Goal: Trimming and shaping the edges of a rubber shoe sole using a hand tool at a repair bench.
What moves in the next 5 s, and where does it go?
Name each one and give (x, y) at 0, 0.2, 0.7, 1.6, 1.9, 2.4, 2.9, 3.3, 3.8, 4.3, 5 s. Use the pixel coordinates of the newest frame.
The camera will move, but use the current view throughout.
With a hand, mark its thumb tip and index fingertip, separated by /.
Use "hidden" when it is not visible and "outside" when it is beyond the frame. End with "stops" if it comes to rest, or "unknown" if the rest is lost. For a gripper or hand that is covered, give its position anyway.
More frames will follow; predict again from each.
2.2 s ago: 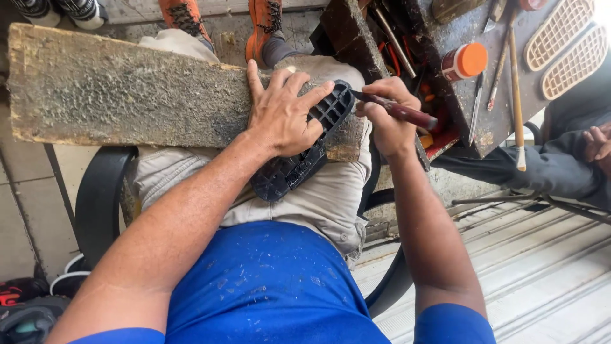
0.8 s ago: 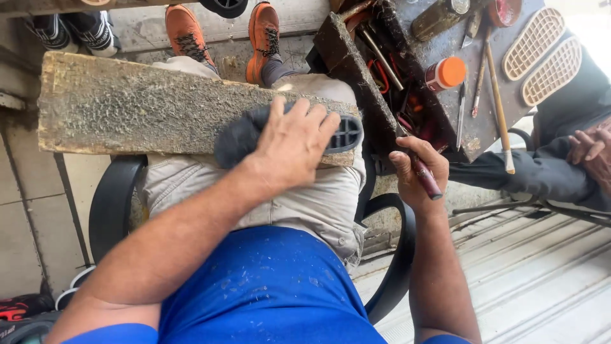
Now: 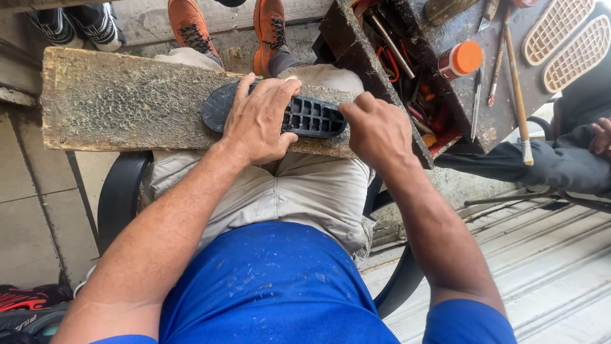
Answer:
knife with dark red handle: hidden hidden hidden hidden hidden hidden hidden hidden hidden (373, 102) (336, 100)
left hand: (294, 140)/(299, 81) (294, 138)/(301, 81) (295, 137)/(301, 86) (295, 140)/(300, 86) (292, 140)/(297, 85) (292, 141)/(294, 84) (292, 139)/(295, 87) (293, 142)/(297, 90) (292, 141)/(295, 87) (292, 140)/(296, 88) (292, 143)/(289, 66)
right hand: (353, 113)/(342, 112) (357, 131)/(345, 134) (349, 125)/(337, 124) (339, 109)/(326, 109) (338, 125)/(322, 126) (335, 126)/(324, 126) (345, 134)/(341, 137) (347, 114)/(336, 114) (364, 104)/(355, 114) (358, 119)/(345, 122) (319, 115)/(310, 116)

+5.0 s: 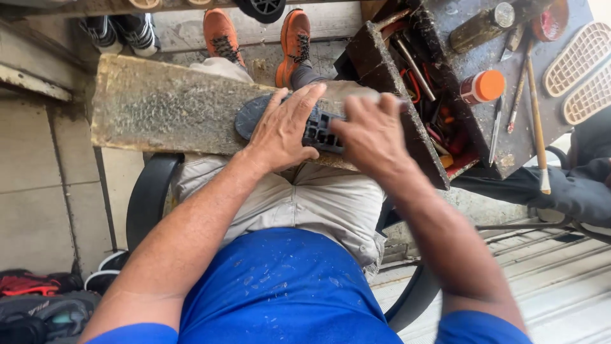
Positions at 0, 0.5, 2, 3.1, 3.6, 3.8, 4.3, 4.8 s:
black rubber slide sandal: (304, 127) (288, 129) (301, 98) (299, 96) (299, 98) (302, 93) stops
knife with dark red handle: (363, 117) (312, 99) (358, 122) (332, 132) (350, 166) (397, 161) (391, 142) (370, 124)
left hand: (317, 154)/(323, 82) (289, 156)/(261, 76) (308, 162)/(284, 96) (295, 177)/(293, 104) (293, 177)/(292, 101) (304, 161)/(296, 99) (315, 156)/(299, 107) (314, 155)/(300, 106)
right hand: (346, 129)/(337, 130) (293, 112)/(286, 119) (334, 124)/(325, 126) (311, 135)/(306, 136) (331, 180)/(321, 181) (368, 152)/(362, 158) (363, 145)/(364, 155) (347, 130)/(343, 131)

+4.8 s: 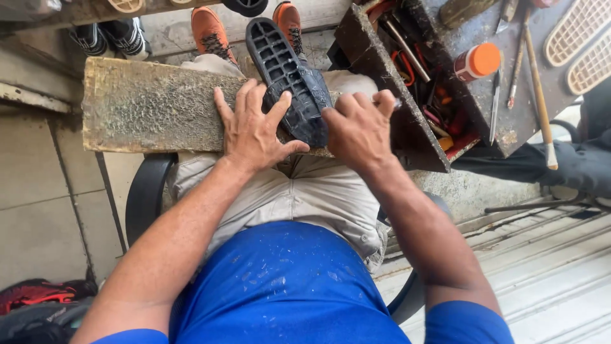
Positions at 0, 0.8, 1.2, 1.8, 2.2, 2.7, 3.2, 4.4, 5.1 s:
knife with dark red handle: (359, 109) (368, 125) (354, 132) (335, 121) (329, 134) (339, 130) (331, 117) (373, 150) (353, 143)
left hand: (305, 146)/(286, 97) (307, 147)/(283, 99) (306, 147)/(283, 97) (301, 151)/(282, 98) (301, 157)/(283, 98) (299, 158)/(284, 98) (299, 154)/(282, 99) (301, 146)/(285, 98) (288, 121)/(285, 98)
right hand: (335, 117)/(331, 119) (353, 133)/(346, 132) (340, 140)/(334, 142) (324, 126)/(318, 126) (323, 141)/(318, 145) (333, 138)/(331, 142) (323, 121)/(314, 125) (352, 150)/(351, 160) (336, 151)/(335, 156)

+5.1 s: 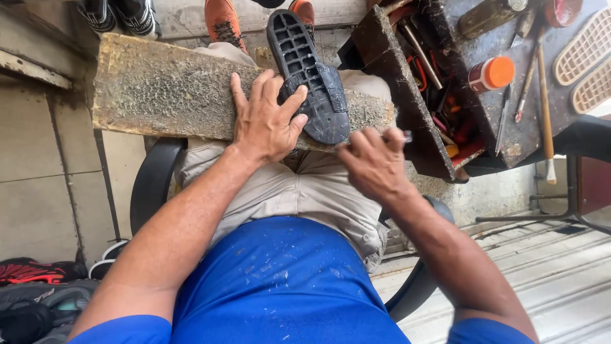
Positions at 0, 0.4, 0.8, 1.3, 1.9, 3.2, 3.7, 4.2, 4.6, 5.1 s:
black rubber slide sandal: (306, 78) (307, 78) (309, 77) (313, 77) (320, 73) (325, 166) (324, 167) (319, 146) (357, 177) (355, 167)
knife with dark red handle: (373, 141) (356, 132) (382, 135) (419, 168) (540, 110) (551, 129) stops
left hand: (304, 115)/(303, 92) (305, 116)/(302, 91) (305, 117)/(303, 92) (306, 119)/(305, 93) (308, 91)/(302, 82) (313, 183)/(328, 137) (320, 199)/(325, 138) (334, 197)/(310, 121) (366, 200)/(366, 173) (345, 174)/(347, 150)
right hand: (348, 149)/(346, 154) (330, 137)/(330, 143) (355, 139)/(349, 143) (378, 167)/(376, 178) (522, 119)/(527, 112) (341, 190)/(345, 160) (340, 188)/(343, 156) (355, 164)/(360, 146) (386, 197)/(357, 140) (349, 198)/(386, 130)

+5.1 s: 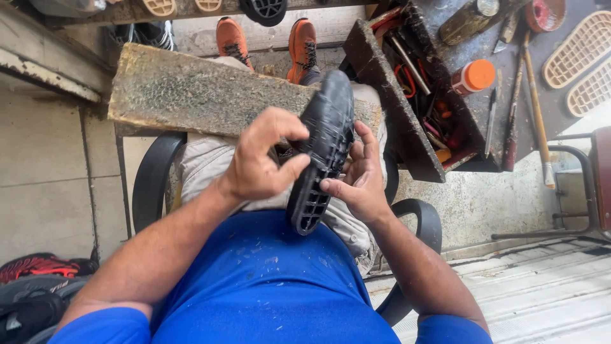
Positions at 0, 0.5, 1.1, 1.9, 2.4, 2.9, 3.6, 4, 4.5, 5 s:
black rubber slide sandal: (322, 153) (309, 154) (311, 156) (300, 167) (293, 156) (304, 158) (281, 158) (280, 162) (282, 148) (285, 151)
left hand: (306, 156)/(307, 133) (299, 156)/(285, 130) (288, 148)/(285, 131) (300, 168)/(299, 128) (293, 160)/(293, 125) (304, 167)/(303, 121) (259, 134)/(281, 129) (259, 144)/(276, 137) (265, 128)/(279, 122) (276, 131)/(285, 124)
right hand: (321, 185)/(358, 123) (308, 187)/(340, 133) (307, 186)/(340, 133) (312, 188)/(317, 131) (313, 177)/(328, 144) (332, 159)/(340, 139) (316, 177)/(321, 160) (308, 187)/(311, 172) (284, 241)/(281, 183) (286, 242)/(280, 177)

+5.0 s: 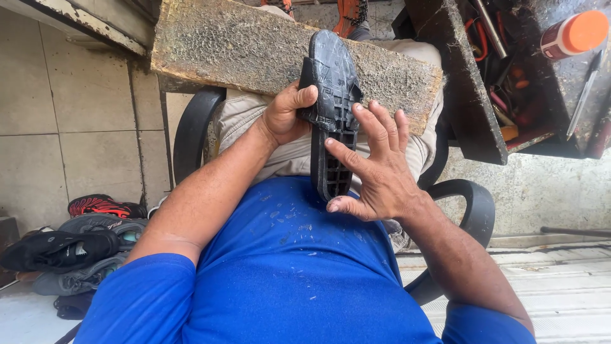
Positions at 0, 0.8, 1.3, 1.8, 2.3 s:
black rubber slide sandal: (331, 115) (311, 87) (313, 95) (322, 96) (341, 96)
left hand: (323, 92)/(334, 84) (293, 69)/(307, 59) (292, 74)/(308, 67) (302, 74)/(314, 62) (311, 71)/(343, 62)
right hand: (326, 213)/(325, 143) (321, 232)/(308, 175) (324, 229)/(322, 188) (344, 166)/(363, 110) (352, 176)/(352, 137)

